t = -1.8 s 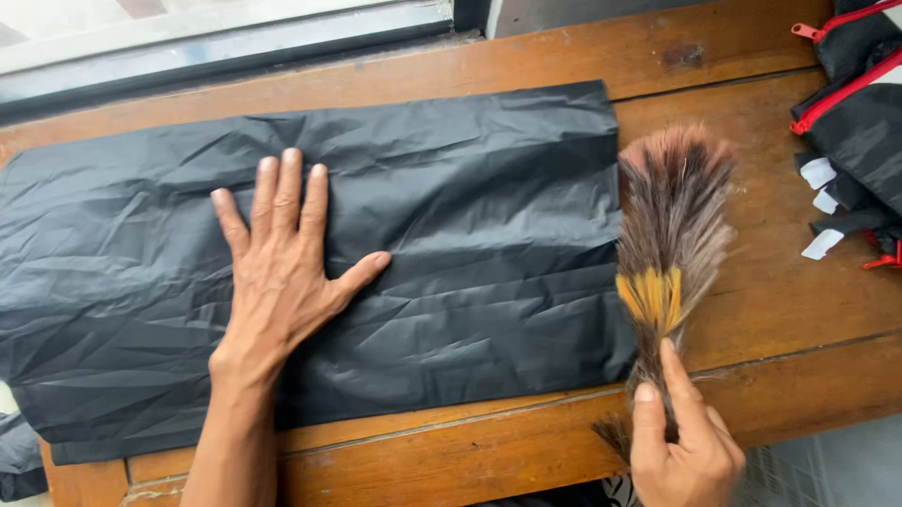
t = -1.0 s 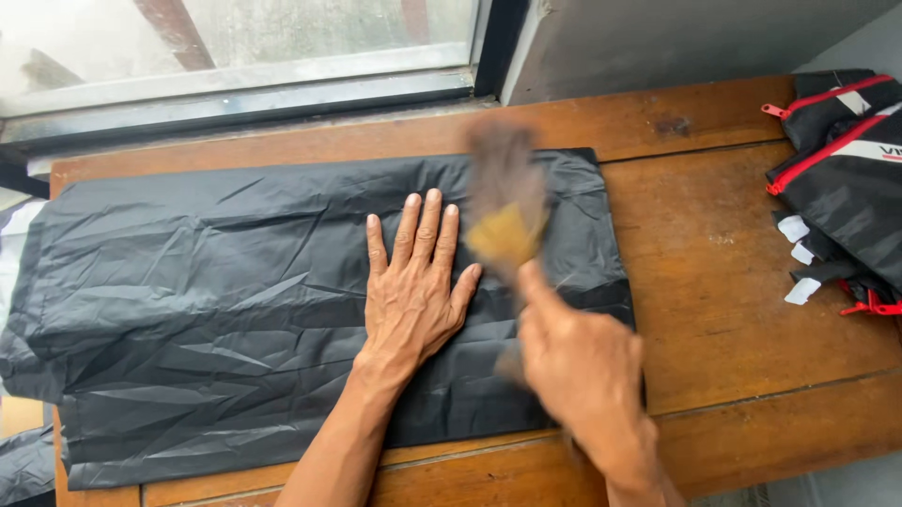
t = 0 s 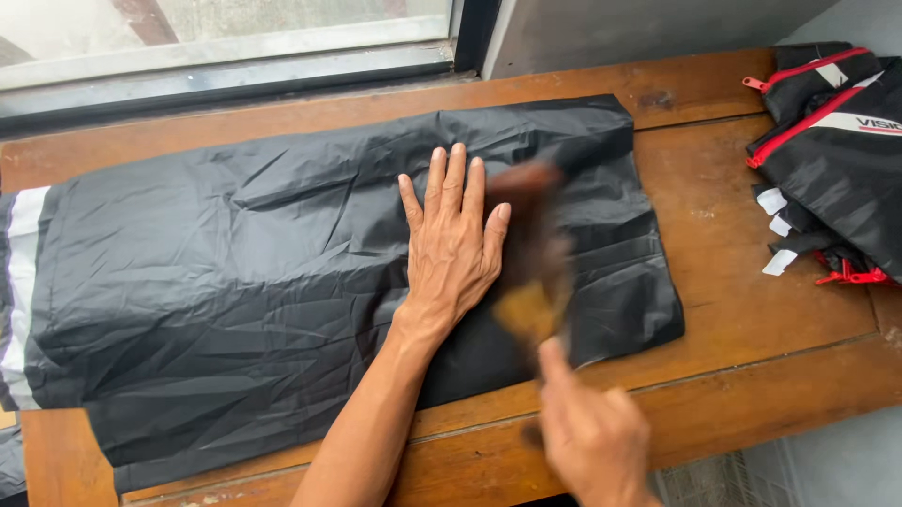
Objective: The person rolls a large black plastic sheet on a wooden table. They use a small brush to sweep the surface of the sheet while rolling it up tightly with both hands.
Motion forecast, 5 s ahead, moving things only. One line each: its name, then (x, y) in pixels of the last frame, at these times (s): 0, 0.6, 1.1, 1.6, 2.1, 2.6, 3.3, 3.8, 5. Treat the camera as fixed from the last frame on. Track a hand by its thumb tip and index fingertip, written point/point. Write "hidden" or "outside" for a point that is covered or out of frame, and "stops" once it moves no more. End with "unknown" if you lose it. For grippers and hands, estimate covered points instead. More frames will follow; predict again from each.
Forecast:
black plastic sheet with reflective stripes: (331, 289) (347, 284) (375, 279) (389, 269) (416, 257) (431, 264) (408, 257) (394, 249) (416, 249)
brown and yellow feather duster: (533, 307) (524, 297) (622, 242) (302, 237) (526, 176) (217, 243) (239, 282) (476, 318) (505, 249)
left hand: (504, 210)/(480, 162) (487, 217)/(479, 168) (244, 221)/(183, 180) (193, 204)/(155, 173) (197, 217)/(165, 186) (192, 214)/(165, 176) (184, 216)/(146, 176) (234, 216)/(179, 175) (222, 220)/(182, 177)
right hand: (548, 386)/(552, 346) (550, 367)/(546, 324) (627, 329)/(641, 291) (331, 312)/(319, 265) (531, 260)/(546, 221) (236, 321)/(232, 274) (281, 369)/(267, 312) (478, 408)/(470, 403) (529, 338)/(532, 289)

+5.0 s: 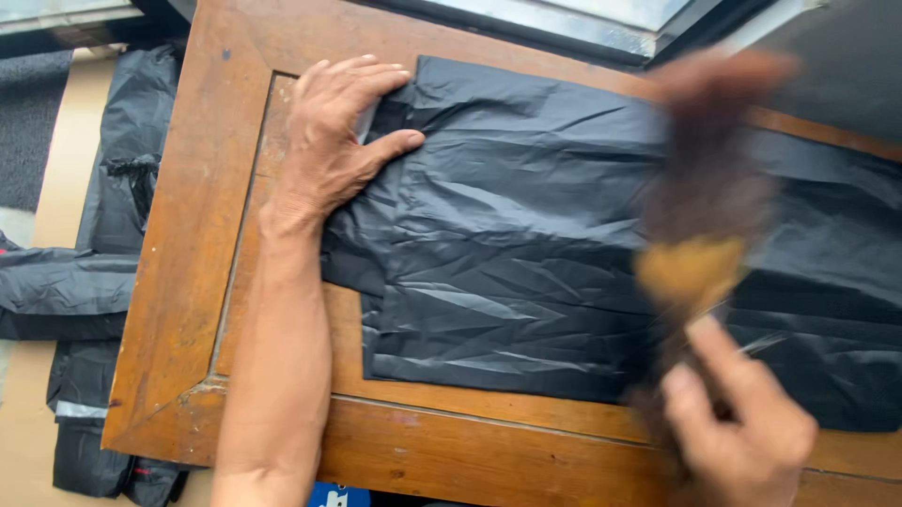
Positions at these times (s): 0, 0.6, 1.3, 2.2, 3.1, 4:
black plastic sheet with reflective stripes: (592, 239) (615, 250) (594, 244) (574, 238) (546, 242) (518, 241)
brown and yellow feather duster: (688, 275) (781, 232) (763, 239) (775, 236) (615, 169) (866, 256)
left hand: (422, 135)/(406, 77) (799, 376)/(831, 307) (574, 334)/(547, 248) (750, 270)/(748, 180) (476, 105)/(450, 36) (455, 106)/(440, 41)
right hand: (680, 373)/(704, 327) (729, 313)/(751, 275) (729, 320)/(747, 279) (728, 317)/(752, 278) (580, 283)/(614, 215) (831, 335)/(854, 299)

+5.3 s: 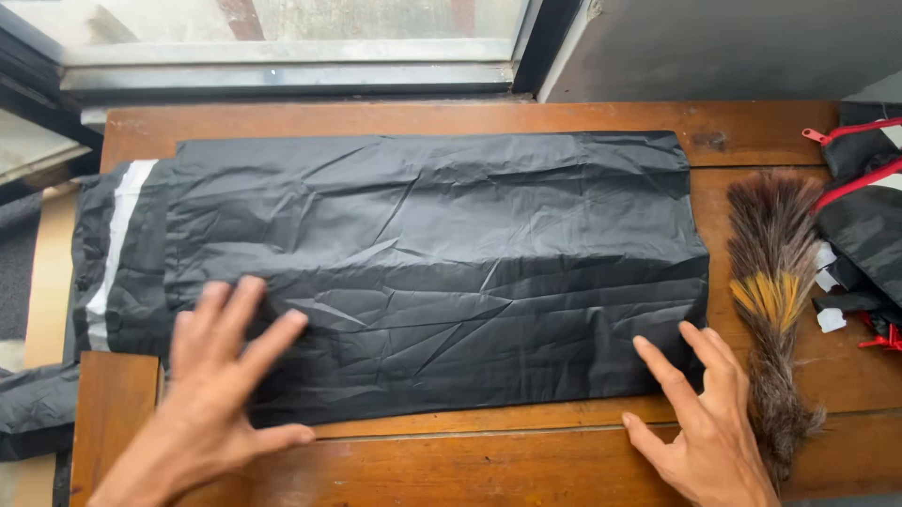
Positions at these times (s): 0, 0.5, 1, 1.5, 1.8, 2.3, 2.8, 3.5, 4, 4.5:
black plastic sheet with reflective stripes: (402, 275) (407, 278) (394, 266) (396, 266) (396, 271) (371, 306) (408, 310) (395, 315) (397, 304) (381, 308)
left hand: (307, 440)/(297, 323) (334, 431)/(354, 350) (305, 374)/(329, 356) (338, 404)/(333, 361) (318, 400)/(322, 382) (254, 432)/(259, 410) (157, 412)/(181, 400) (174, 274)/(150, 287) (191, 213)/(170, 235) (519, 260)/(505, 204)
right hand: (631, 414)/(641, 347) (671, 359)/(663, 344) (622, 359)/(616, 338) (621, 363)/(607, 332) (622, 370)/(610, 352) (699, 385)/(664, 363) (744, 355)/(758, 355) (673, 269)/(682, 266) (707, 234)/(724, 240) (665, 234)/(688, 243)

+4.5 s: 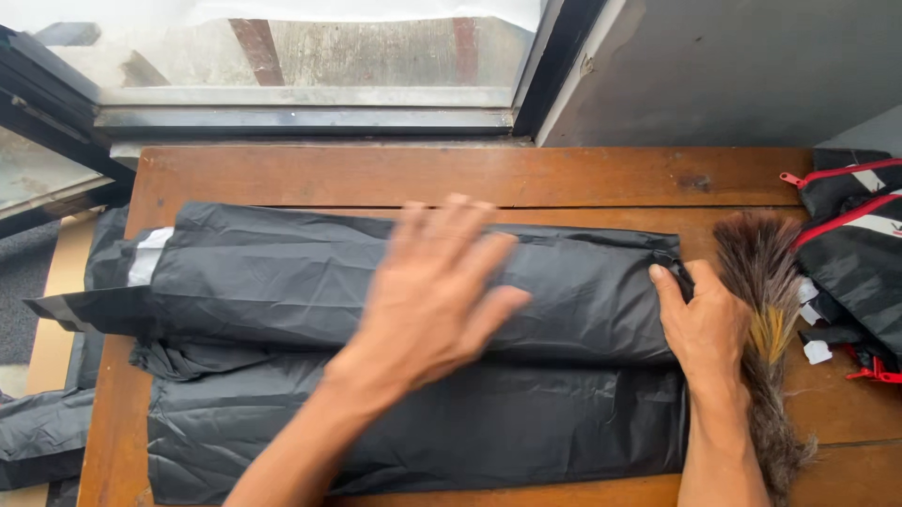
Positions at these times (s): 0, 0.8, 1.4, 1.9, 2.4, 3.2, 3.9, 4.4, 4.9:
black plastic sheet with reflective stripes: (388, 338) (381, 329) (389, 315) (398, 328) (385, 332) (377, 340) (350, 318) (353, 322) (381, 325)
left hand: (524, 294)/(510, 243) (525, 243)/(519, 216) (518, 237)/(526, 208) (428, 223)/(434, 192) (437, 221)/(436, 191) (424, 264)/(408, 215) (281, 232)/(263, 193) (276, 229)/(264, 189) (356, 235)/(367, 186)
right hand: (657, 271)/(679, 280) (525, 313)/(552, 248) (598, 277)/(635, 227) (606, 281)/(640, 232) (452, 312)/(481, 249) (424, 296)/(458, 237) (373, 278)/(407, 214) (376, 286)/(394, 217) (495, 249)/(526, 198)

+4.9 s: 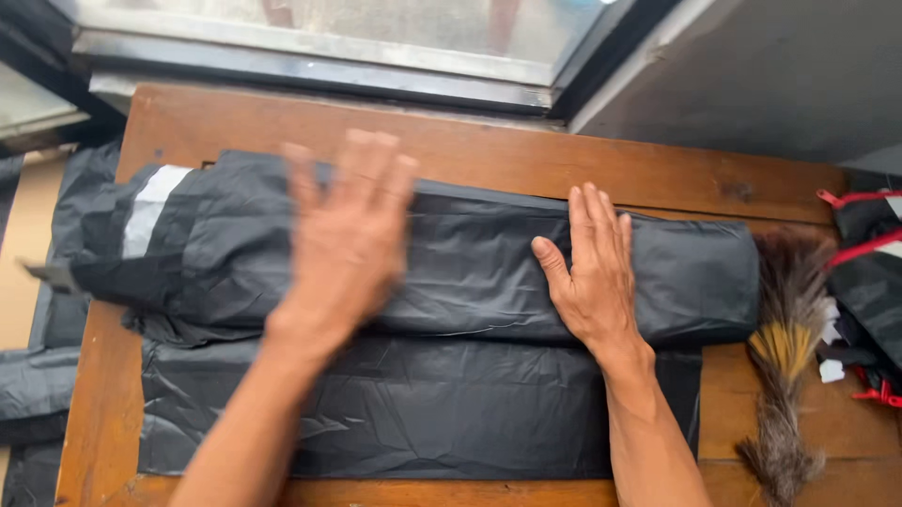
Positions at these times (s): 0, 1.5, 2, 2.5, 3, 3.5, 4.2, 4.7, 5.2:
black plastic sheet with reflective stripes: (409, 317) (424, 316) (420, 315) (432, 334) (415, 332) (463, 352) (424, 306) (425, 291) (386, 281)
brown and yellow feather duster: (785, 346) (777, 345) (678, 318) (741, 402) (771, 434) (873, 427) (714, 285) (686, 252) (652, 243)
left hand: (387, 215)/(407, 160) (596, 288)/(600, 228) (600, 290)/(604, 231) (594, 319)/(598, 287) (421, 504)/(478, 432) (301, 476)/(331, 419) (182, 317)/(181, 308) (214, 223)/(201, 214) (549, 273)/(542, 257)
right hand: (539, 245)/(576, 190) (736, 396)/(790, 381) (688, 369)/(696, 326) (673, 453)/(723, 473) (696, 475)/(698, 483) (820, 465)/(800, 468) (681, 338)/(722, 313) (674, 287)/(690, 274) (641, 274)/(659, 278)

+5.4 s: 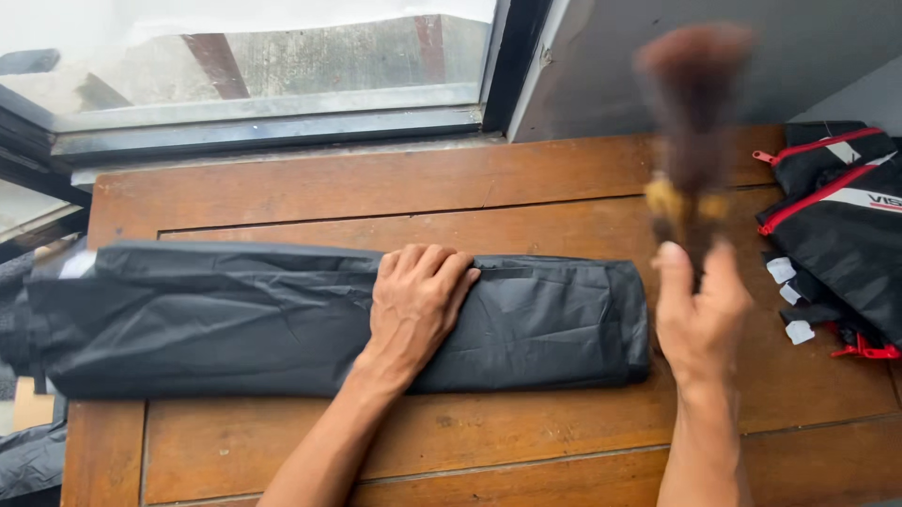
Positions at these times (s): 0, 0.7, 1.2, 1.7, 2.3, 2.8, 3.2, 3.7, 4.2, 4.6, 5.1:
black plastic sheet with reflective stripes: (338, 321) (350, 348) (389, 355) (392, 343) (424, 328) (418, 326) (415, 328) (403, 325) (392, 322) (388, 325) (398, 323)
brown and yellow feather duster: (686, 204) (656, 338) (603, 343) (486, 386) (537, 374) (536, 369) (672, 324) (629, 328) (409, 381) (574, 309) (613, 321)
left hand: (477, 269)/(468, 263) (517, 264)/(489, 273) (502, 305)/(473, 269) (440, 269)/(438, 270) (464, 256)/(479, 250) (482, 247)/(467, 254) (493, 253)/(478, 254) (402, 280)/(407, 253) (346, 245)/(349, 243) (360, 264)/(353, 261) (357, 266)/(354, 262)
right hand: (674, 249)/(678, 250) (660, 385)/(673, 334) (610, 386)/(608, 332) (505, 428)/(489, 373) (554, 417)/(540, 361) (557, 409)/(546, 358) (677, 366)/(689, 320) (635, 364)/(638, 317) (441, 422)/(413, 367) (581, 350)/(590, 303) (618, 361)/(626, 313)

